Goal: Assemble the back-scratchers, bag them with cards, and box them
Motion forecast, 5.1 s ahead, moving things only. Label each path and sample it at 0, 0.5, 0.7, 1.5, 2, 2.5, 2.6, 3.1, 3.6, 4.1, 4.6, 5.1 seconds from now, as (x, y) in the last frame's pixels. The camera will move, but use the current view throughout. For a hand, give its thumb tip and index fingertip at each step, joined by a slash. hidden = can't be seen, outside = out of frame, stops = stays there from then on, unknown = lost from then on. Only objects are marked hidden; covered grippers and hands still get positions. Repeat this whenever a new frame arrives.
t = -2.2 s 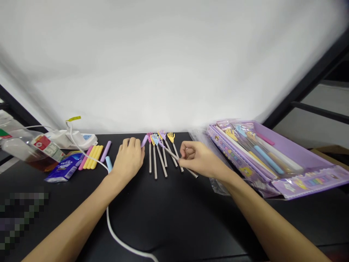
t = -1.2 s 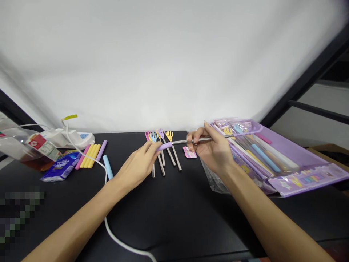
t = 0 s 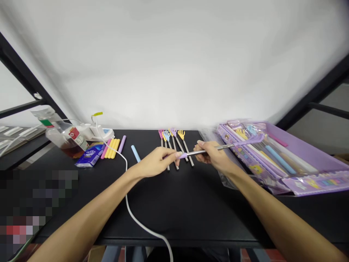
purple claw back-scratcher with telescopic metal rod: (219, 148) (211, 136) (209, 134) (202, 148) (197, 148) (198, 144) (198, 147) (214, 132) (221, 128) (230, 131) (231, 134) (229, 134)
purple handle grip: (179, 156) (169, 145) (167, 141) (172, 151) (169, 152) (169, 148) (171, 148) (182, 155) (209, 158) (212, 160) stops
left hand: (182, 154)/(178, 167) (171, 147)/(171, 145) (167, 144)/(164, 144) (175, 154)/(174, 156) (177, 152)/(173, 160) (173, 150)/(173, 146) (172, 151)/(173, 147) (189, 156)/(187, 151) (186, 152)/(187, 154) (189, 154)/(191, 156) (190, 154)/(192, 153) (191, 155)/(194, 153)
right hand: (197, 140)/(205, 161) (219, 126)/(220, 132) (217, 129)/(221, 130) (206, 149)/(205, 150) (199, 148)/(198, 141) (203, 143)/(200, 144) (201, 149)/(197, 149) (221, 122)/(217, 126) (229, 104)/(229, 130) (232, 108)/(237, 136) (226, 115)/(234, 141) (230, 114)/(234, 139)

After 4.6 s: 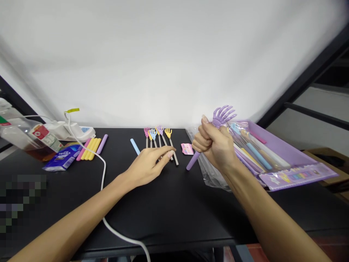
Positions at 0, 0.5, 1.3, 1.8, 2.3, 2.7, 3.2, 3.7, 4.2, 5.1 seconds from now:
purple claw back-scratcher with telescopic metal rod: (210, 132) (210, 132) (181, 138) (180, 136) (180, 130) (172, 134) (168, 133) (163, 134) (179, 133) (178, 141)
purple handle grip: (193, 160) (193, 160) (155, 149) (124, 146) (114, 140) (92, 151) (76, 148) (63, 146) (110, 140) (109, 146)
left hand: (172, 154)/(176, 152) (173, 155)/(178, 153) (160, 149)/(163, 144) (152, 145)/(153, 145) (137, 137)/(136, 139) (151, 142)/(153, 138) (153, 138)/(152, 137) (147, 136)/(149, 134) (152, 138)/(153, 134) (168, 147)/(166, 142)
right hand: (205, 112)/(214, 139) (209, 111)/(215, 137) (180, 132)/(180, 139) (185, 132)/(189, 134) (202, 125)/(204, 126) (209, 120)/(207, 125) (224, 113)/(222, 123) (240, 111)/(231, 124) (235, 112)/(226, 126) (190, 128)/(180, 137)

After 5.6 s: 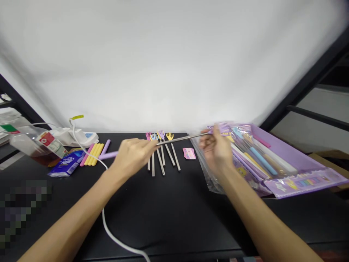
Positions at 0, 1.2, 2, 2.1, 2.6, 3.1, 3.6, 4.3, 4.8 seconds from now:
purple claw back-scratcher with telescopic metal rod: (173, 140) (160, 148) (190, 137) (185, 142) (181, 138) (166, 144) (178, 136) (177, 142) (184, 143)
purple handle grip: (111, 155) (69, 180) (150, 143) (145, 144) (123, 149) (70, 164) (56, 145) (129, 153) (156, 149)
left hand: (154, 144)/(153, 142) (166, 147)/(165, 143) (158, 145)/(154, 141) (165, 147)/(160, 145) (159, 147)/(156, 143) (159, 146)/(162, 142) (138, 138)/(140, 137) (159, 148)/(152, 147) (153, 152)/(148, 149)
right hand: (222, 119)/(209, 133) (216, 121)/(201, 134) (222, 120)/(211, 133) (200, 128)/(190, 139) (221, 120)/(210, 132) (230, 119)/(220, 131) (258, 125)/(248, 131) (203, 124)/(195, 135) (190, 138)/(193, 142)

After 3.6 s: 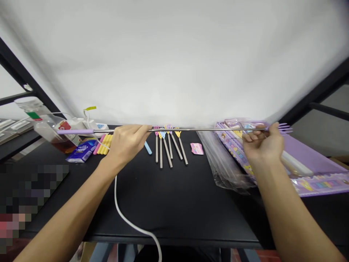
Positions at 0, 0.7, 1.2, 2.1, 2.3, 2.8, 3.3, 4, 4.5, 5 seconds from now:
purple claw back-scratcher with telescopic metal rod: (188, 130) (187, 135) (195, 137) (202, 140) (194, 140) (194, 140) (194, 140) (190, 120) (169, 114) (177, 112)
purple handle grip: (75, 132) (139, 144) (166, 141) (181, 143) (174, 144) (174, 145) (175, 145) (166, 153) (168, 155) (185, 149)
clear plastic sleeve bag: hidden hidden hidden hidden hidden hidden (216, 156) (222, 152) (185, 162) (174, 149)
left hand: (149, 130)/(150, 129) (169, 140)/(162, 139) (164, 143)/(158, 140) (187, 143)/(184, 142) (181, 144)/(178, 145) (180, 144)/(177, 144) (180, 145)/(177, 145) (185, 135)/(184, 145) (171, 128)/(179, 133) (170, 130)/(171, 126)
right hand: (275, 122)/(263, 128) (216, 118)/(206, 130) (201, 131)/(204, 136) (237, 132)/(235, 132) (219, 152)/(218, 145) (221, 154)/(217, 147) (219, 155)/(217, 152) (219, 137)/(215, 134) (176, 149)/(167, 143) (178, 144)/(178, 151)

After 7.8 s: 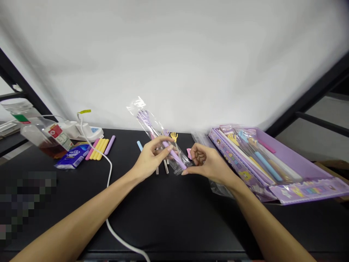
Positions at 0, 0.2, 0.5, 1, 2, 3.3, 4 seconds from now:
purple claw back-scratcher with telescopic metal rod: (151, 130) (149, 126) (144, 125) (150, 128) (206, 134) (199, 127) (153, 133)
purple handle grip: (175, 156) (174, 153) (174, 152) (175, 162) (200, 163) (201, 164) (181, 154)
clear plastic sleeve bag: (159, 136) (157, 133) (153, 133) (158, 140) (209, 138) (200, 135) (162, 138)
left hand: (177, 147)/(175, 142) (177, 149)/(174, 138) (171, 142)/(170, 133) (159, 126)/(130, 108) (224, 130)/(215, 134) (211, 120)/(207, 121) (152, 123)/(150, 125)
right hand: (182, 173)/(194, 159) (181, 170)/(190, 159) (182, 166)/(187, 153) (180, 179)/(184, 168) (199, 147)/(195, 151) (195, 152)/(194, 149) (200, 166)/(191, 157)

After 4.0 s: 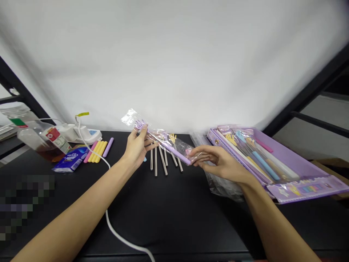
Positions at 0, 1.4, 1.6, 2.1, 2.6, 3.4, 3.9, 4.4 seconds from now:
purple claw back-scratcher with telescopic metal rod: (150, 135) (152, 128) (157, 117) (164, 124) (169, 157) (169, 175) (170, 176) (171, 177)
purple handle grip: (179, 155) (179, 154) (179, 150) (180, 162) (177, 204) (171, 232) stops
clear plastic sleeve bag: (159, 139) (160, 135) (164, 125) (171, 136) (176, 179) (174, 204) stops
left hand: (149, 124)/(148, 126) (152, 121)/(155, 127) (168, 134)/(165, 122) (167, 132)/(165, 126) (169, 144)/(165, 136) (170, 160)/(172, 132) (171, 162)/(174, 134) (172, 164)/(172, 133)
right hand: (197, 167)/(189, 158) (186, 161)/(189, 157) (186, 156)/(190, 159) (184, 173)/(190, 173) (190, 157)/(194, 160) (188, 156)/(195, 155) (189, 154)/(196, 154) unknown

